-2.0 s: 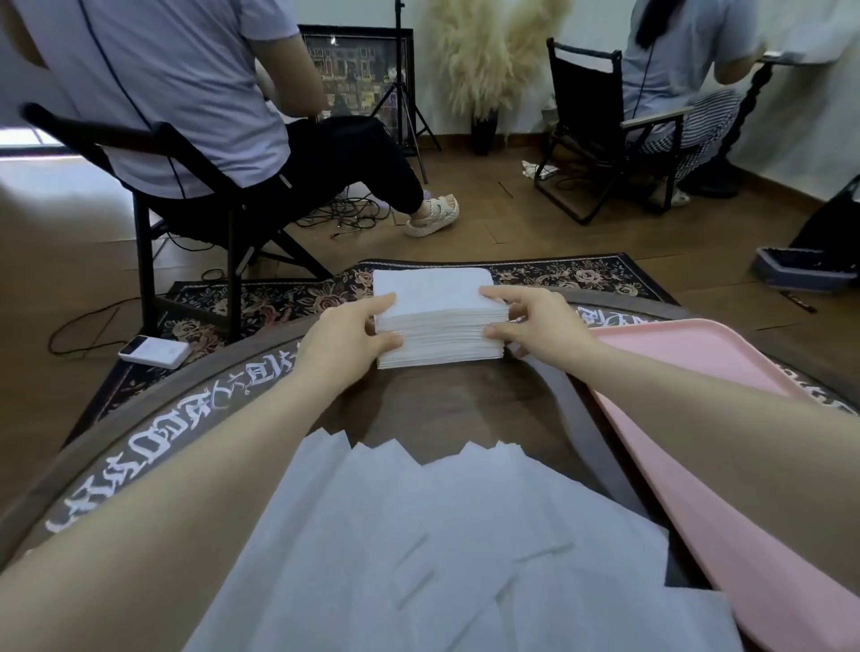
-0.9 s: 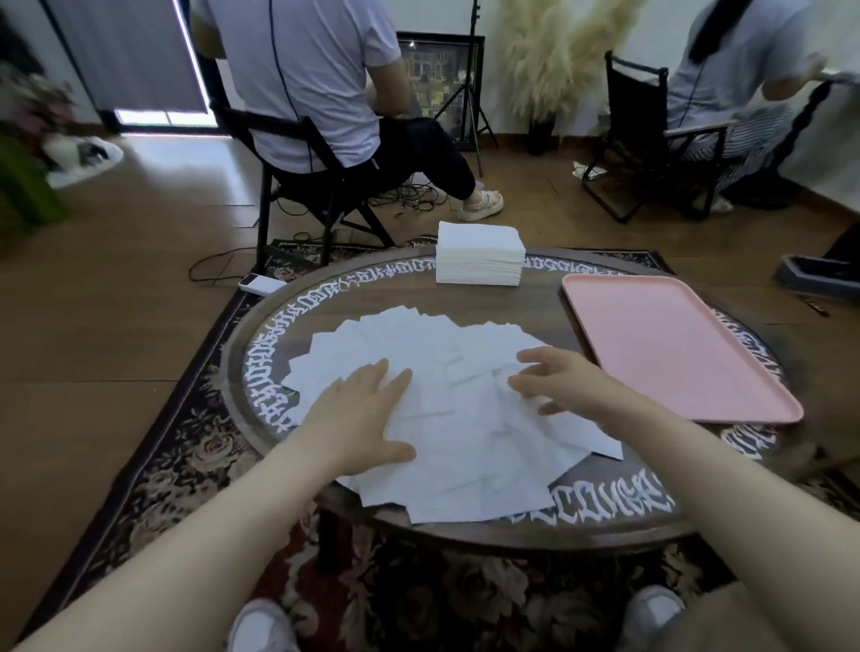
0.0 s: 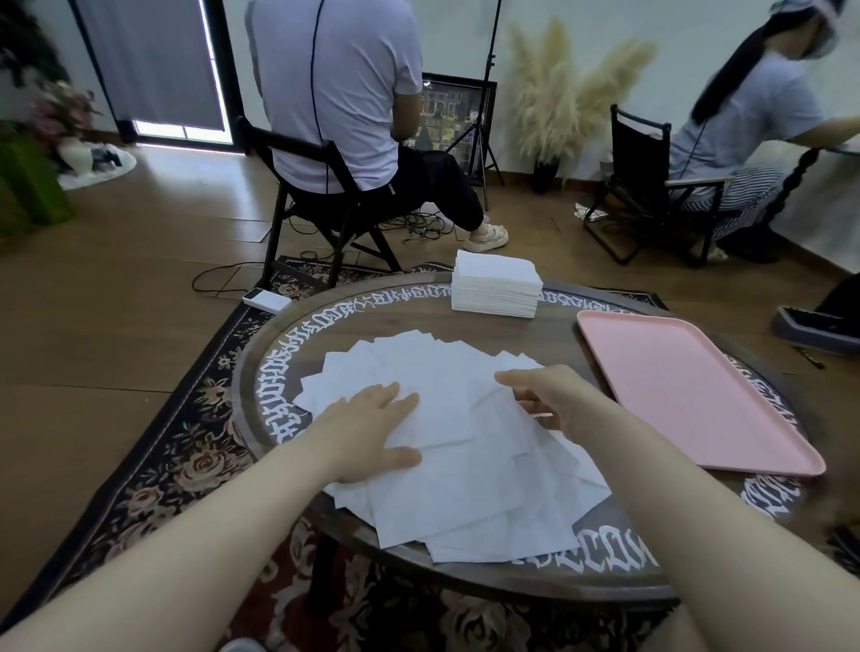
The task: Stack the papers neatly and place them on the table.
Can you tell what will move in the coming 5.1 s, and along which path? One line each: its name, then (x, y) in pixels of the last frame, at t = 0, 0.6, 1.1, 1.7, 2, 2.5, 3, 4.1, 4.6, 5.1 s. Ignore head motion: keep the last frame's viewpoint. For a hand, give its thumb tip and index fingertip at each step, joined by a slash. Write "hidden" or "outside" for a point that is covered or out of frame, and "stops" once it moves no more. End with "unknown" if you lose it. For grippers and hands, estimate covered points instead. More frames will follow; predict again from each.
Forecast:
bunch of white paper napkins: (464, 417) (469, 404) (460, 379) (462, 397) (482, 370) (538, 325) (499, 404) (455, 410) (440, 417) (428, 407)
left hand: (418, 451)/(416, 387) (419, 453)/(423, 391) (431, 465)/(393, 376) (447, 475)/(400, 372) (445, 479)/(391, 380) (469, 336)/(484, 360) (443, 407)/(460, 375) (386, 349)/(411, 301) (368, 357)/(328, 296) (318, 342)/(297, 267)
right hand: (492, 382)/(503, 388) (474, 351)/(479, 371) (473, 372)/(476, 372) (477, 387)/(484, 388) (509, 360)/(512, 366) (554, 344)/(538, 330) (558, 379)/(542, 390) (512, 461)/(518, 412) (492, 419)/(511, 399) (479, 431)/(471, 415)

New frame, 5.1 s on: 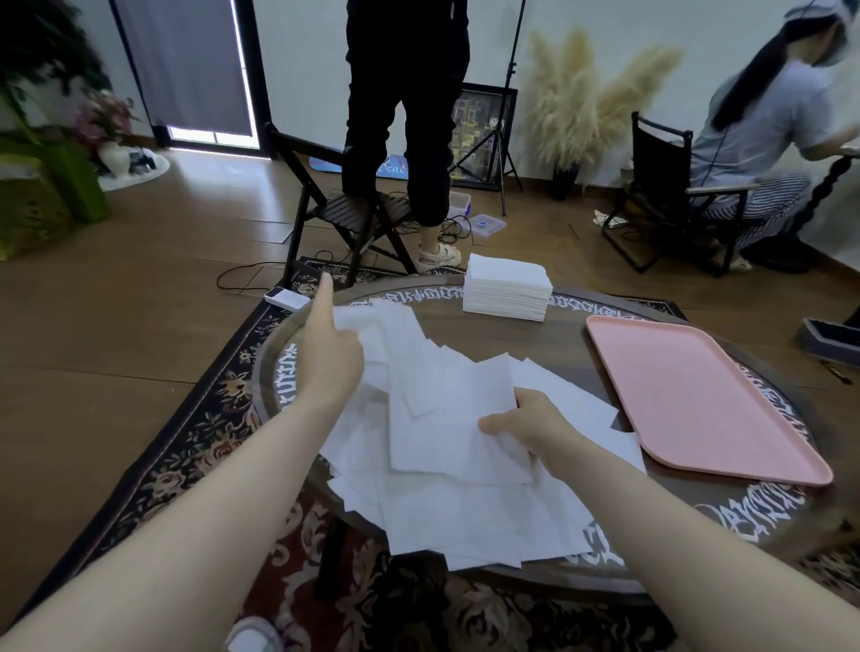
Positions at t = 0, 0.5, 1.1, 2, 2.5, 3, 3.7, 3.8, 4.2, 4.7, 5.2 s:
bunch of white paper napkins: (437, 403) (479, 415) (468, 428) (489, 422) (461, 410) (515, 409) (599, 360) (605, 332) (533, 335) (528, 343) (534, 333)
left hand: (334, 336)/(317, 266) (405, 395)/(471, 358) (410, 496)/(387, 381) (447, 459)/(417, 374) (398, 399)/(399, 372) (394, 402)/(394, 374) (406, 375)/(391, 351) (450, 330)/(429, 329) (515, 343)/(494, 315) (469, 323)/(475, 308) (454, 322)/(462, 307)
right hand: (484, 426)/(477, 411) (501, 410)/(490, 410) (478, 401)/(480, 415) (509, 428)/(508, 442) (479, 421)/(485, 444) (533, 413)/(534, 427) (622, 362)/(610, 353) (631, 342)/(611, 326) (562, 359)/(545, 330) (590, 332)/(571, 323) (641, 296)/(631, 293)

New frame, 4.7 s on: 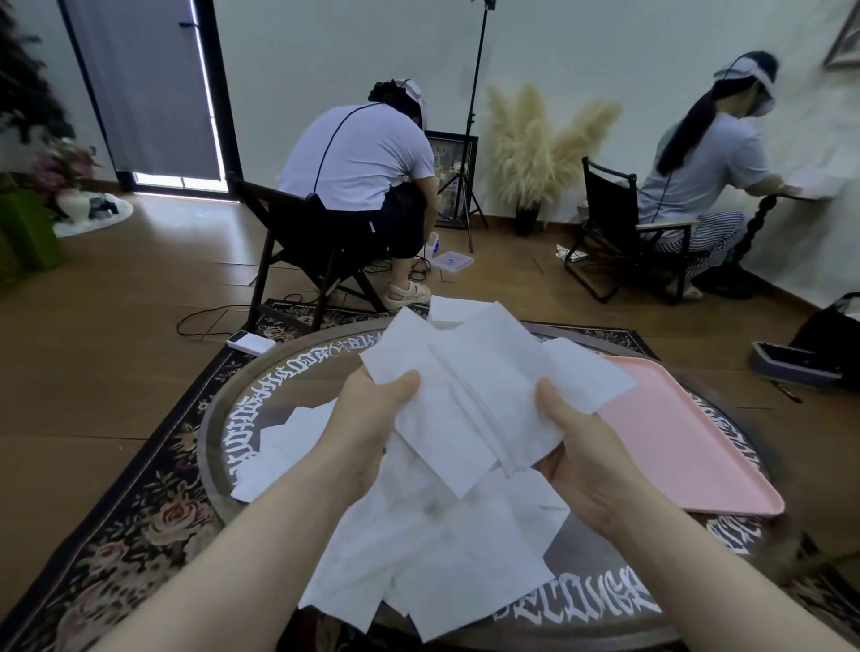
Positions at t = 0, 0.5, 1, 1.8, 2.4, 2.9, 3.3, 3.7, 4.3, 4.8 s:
bunch of white paper napkins: (477, 390) (481, 381) (444, 397) (467, 397) (431, 392) (483, 394) (485, 417) (504, 416) (505, 402) (512, 416)
left hand: (418, 373)/(424, 357) (403, 372)/(409, 357) (455, 372)/(444, 363) (453, 386)/(443, 371) (423, 356)/(440, 373) (454, 385)/(460, 380) (459, 396)/(466, 386) (485, 379)/(441, 316) (471, 411)/(495, 405) (500, 404)/(492, 373)
right hand: (536, 377)/(519, 368) (578, 342)/(568, 340) (481, 405)/(442, 376) (473, 416)/(471, 409) (443, 446)/(435, 386) (520, 374)/(516, 377) (495, 390)/(504, 368) (523, 400)/(513, 382) (523, 408)/(568, 313) (531, 415)/(520, 400)

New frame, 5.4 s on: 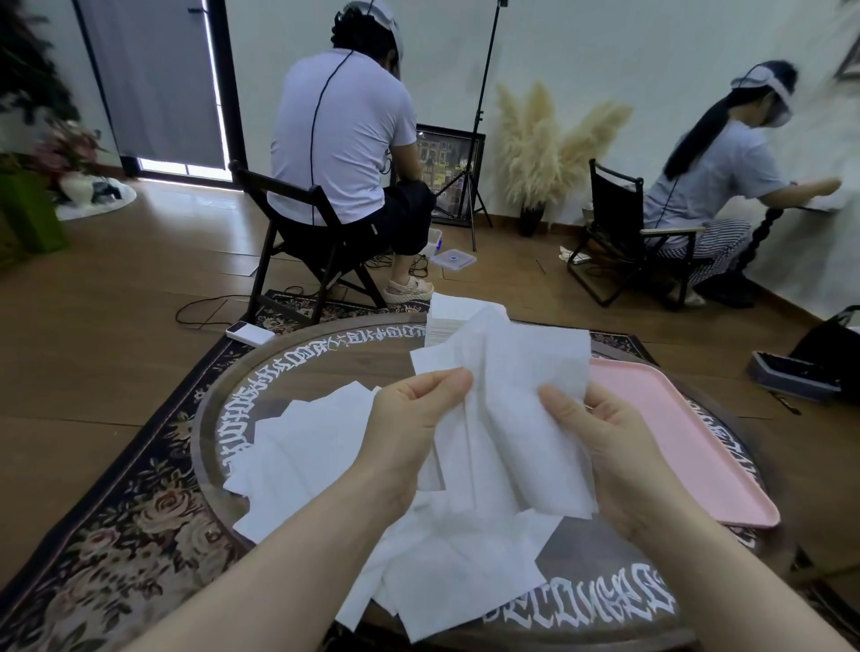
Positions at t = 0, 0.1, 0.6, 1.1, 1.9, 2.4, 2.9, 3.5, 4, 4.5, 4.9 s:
bunch of white paper napkins: (508, 414) (513, 407) (509, 421) (521, 417) (517, 419) (523, 405) (513, 424) (515, 432) (517, 432) (508, 428) (531, 396)
left hand: (471, 375)/(477, 381) (469, 374)/(477, 379) (477, 374)/(484, 382) (482, 382)/(487, 371) (498, 409)/(498, 394) (465, 375)/(455, 318) (463, 361)/(486, 388) (470, 380)/(515, 379) (490, 383)/(512, 397) (484, 385)/(514, 392) (481, 391)/(484, 350)
right hand: (549, 391)/(527, 375) (554, 389)/(532, 376) (535, 396)/(521, 380) (555, 367)/(528, 372) (534, 422)/(525, 396) (553, 415)/(544, 408) (544, 414)/(530, 405) (530, 395)/(512, 381) (523, 398)/(507, 385) (524, 406)/(527, 378) (610, 364)/(606, 355)

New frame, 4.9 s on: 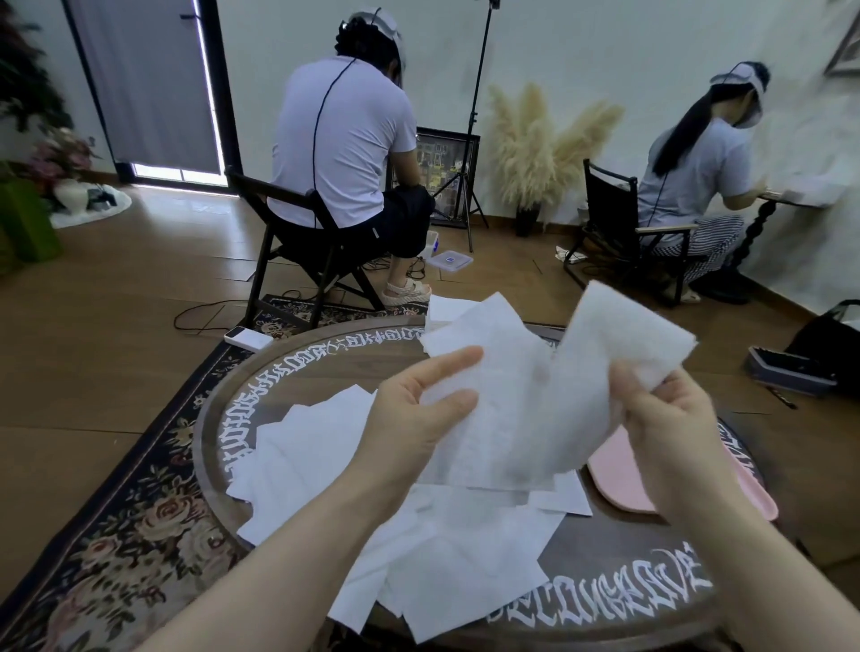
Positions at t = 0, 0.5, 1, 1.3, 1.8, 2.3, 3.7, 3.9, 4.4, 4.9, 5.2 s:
bunch of white paper napkins: (531, 397) (518, 423) (516, 424) (518, 431) (534, 431) (524, 454) (514, 417) (515, 416) (522, 451) (506, 427) (507, 402)
left hand: (481, 393)/(484, 352) (477, 415)/(477, 342) (472, 368)/(478, 362) (448, 355)/(461, 358) (367, 374)/(387, 382) (467, 380)/(483, 392) (482, 390)/(492, 379) (493, 390)/(501, 383) (509, 448)/(517, 421) (477, 405)/(479, 384) (432, 365)/(456, 382)
right hand: (607, 364)/(603, 355) (567, 402)/(543, 381) (552, 390)/(535, 376) (561, 393)/(548, 375) (597, 393)/(568, 362) (551, 416)/(537, 392) (549, 370)/(541, 359) (551, 369)/(543, 359) (526, 423)/(532, 379) (538, 426)/(519, 407) (551, 402)/(533, 389)

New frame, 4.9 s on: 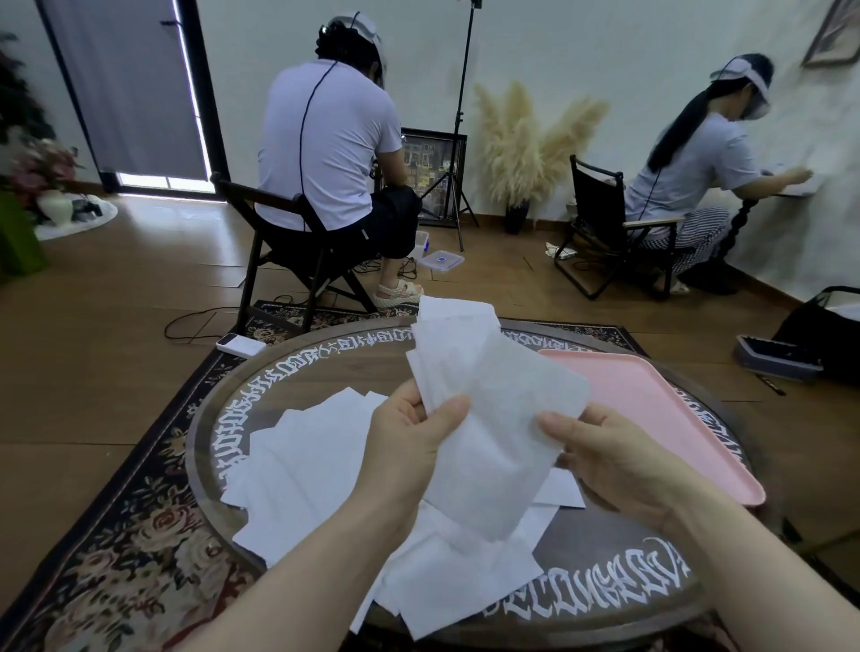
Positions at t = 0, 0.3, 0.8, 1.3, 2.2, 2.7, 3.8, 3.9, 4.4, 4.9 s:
bunch of white paper napkins: (494, 423) (495, 398) (505, 422) (506, 420) (512, 432) (510, 403) (515, 440) (518, 442) (523, 440) (509, 441)
left hand: (465, 403)/(467, 382) (420, 365)/(445, 381) (467, 382)/(489, 381) (466, 377)/(494, 373) (462, 387)/(490, 399) (397, 363)/(417, 387) (468, 392)/(480, 388) (477, 391)/(488, 387) (483, 403)/(500, 393) (487, 413)/(497, 398)
right hand: (526, 421)/(508, 404) (538, 397)/(521, 385) (519, 407)/(500, 395) (516, 404)/(501, 385) (527, 402)/(511, 387) (568, 378)/(549, 364) (536, 405)/(512, 394) (533, 397)/(514, 385) (533, 395)/(515, 384) (528, 396)/(526, 374)

